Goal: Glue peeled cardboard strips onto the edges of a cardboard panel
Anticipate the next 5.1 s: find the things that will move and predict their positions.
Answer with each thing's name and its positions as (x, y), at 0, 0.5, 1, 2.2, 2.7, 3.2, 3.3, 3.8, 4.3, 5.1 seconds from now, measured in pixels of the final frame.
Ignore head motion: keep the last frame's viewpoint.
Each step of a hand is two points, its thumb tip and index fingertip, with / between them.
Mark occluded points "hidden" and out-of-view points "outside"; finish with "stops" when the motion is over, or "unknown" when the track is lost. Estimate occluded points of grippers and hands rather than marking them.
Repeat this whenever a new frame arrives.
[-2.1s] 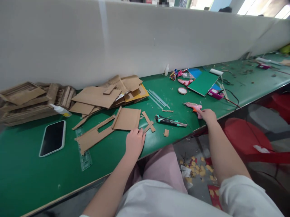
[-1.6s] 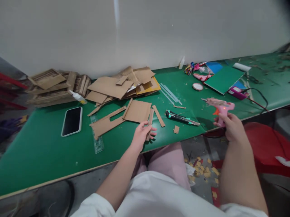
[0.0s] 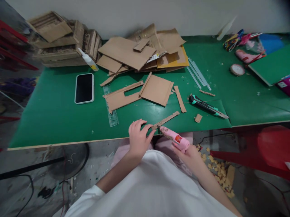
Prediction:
pink hot glue gun: (176, 139) (183, 137) (190, 134) (192, 133) (192, 132) (197, 130) (198, 130) (195, 131) stops
right hand: (172, 146)/(169, 138) (177, 145)/(175, 138) (182, 141)/(180, 138) (183, 140)/(182, 135) (182, 138)/(184, 140) (187, 138)/(191, 143) (189, 138)/(192, 144) (185, 138)/(188, 142) (182, 141)/(180, 131) (183, 138)/(184, 134)

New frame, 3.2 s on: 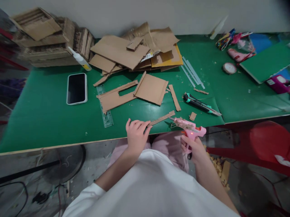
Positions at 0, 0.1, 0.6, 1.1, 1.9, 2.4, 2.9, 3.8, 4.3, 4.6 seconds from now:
pink hot glue gun: (190, 128) (191, 128) (188, 129) (184, 132) (187, 131) (185, 131) (190, 128) (191, 127) (188, 129) (184, 130)
right hand: (181, 136)/(185, 141) (184, 136)/(187, 142) (179, 136)/(182, 140) (177, 139)/(175, 129) (178, 136)/(179, 132) (177, 136)/(177, 133) (181, 134)/(184, 139) (182, 132)/(185, 136) (179, 134)/(182, 135) (177, 136)/(178, 137)

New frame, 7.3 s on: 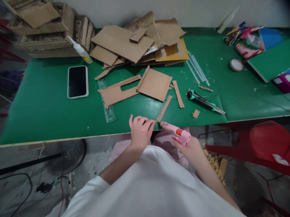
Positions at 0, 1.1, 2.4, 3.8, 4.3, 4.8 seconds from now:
pink hot glue gun: (177, 132) (183, 119) (189, 104) (189, 105) (189, 108) (187, 108)
right hand: (172, 138)/(172, 136) (176, 125)/(178, 128) (181, 110)/(184, 117) (182, 111)/(184, 117) stops

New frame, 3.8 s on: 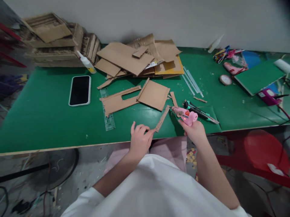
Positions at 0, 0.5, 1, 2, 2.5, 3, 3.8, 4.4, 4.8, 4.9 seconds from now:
pink hot glue gun: (186, 115) (186, 118) (184, 117) (185, 121) (182, 128) (183, 125) (182, 129) (181, 129) (180, 133) (180, 134)
right hand: (179, 121)/(181, 126) (180, 123)/(183, 125) (178, 122)/(182, 127) (179, 126)/(181, 129) (176, 133)/(179, 135) (177, 130)/(178, 130) (176, 134)/(178, 136) (175, 134)/(178, 137) (175, 138)/(176, 137) (175, 139)/(176, 138)

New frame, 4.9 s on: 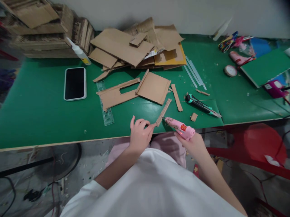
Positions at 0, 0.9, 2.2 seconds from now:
pink hot glue gun: (181, 128) (178, 134) (186, 130)

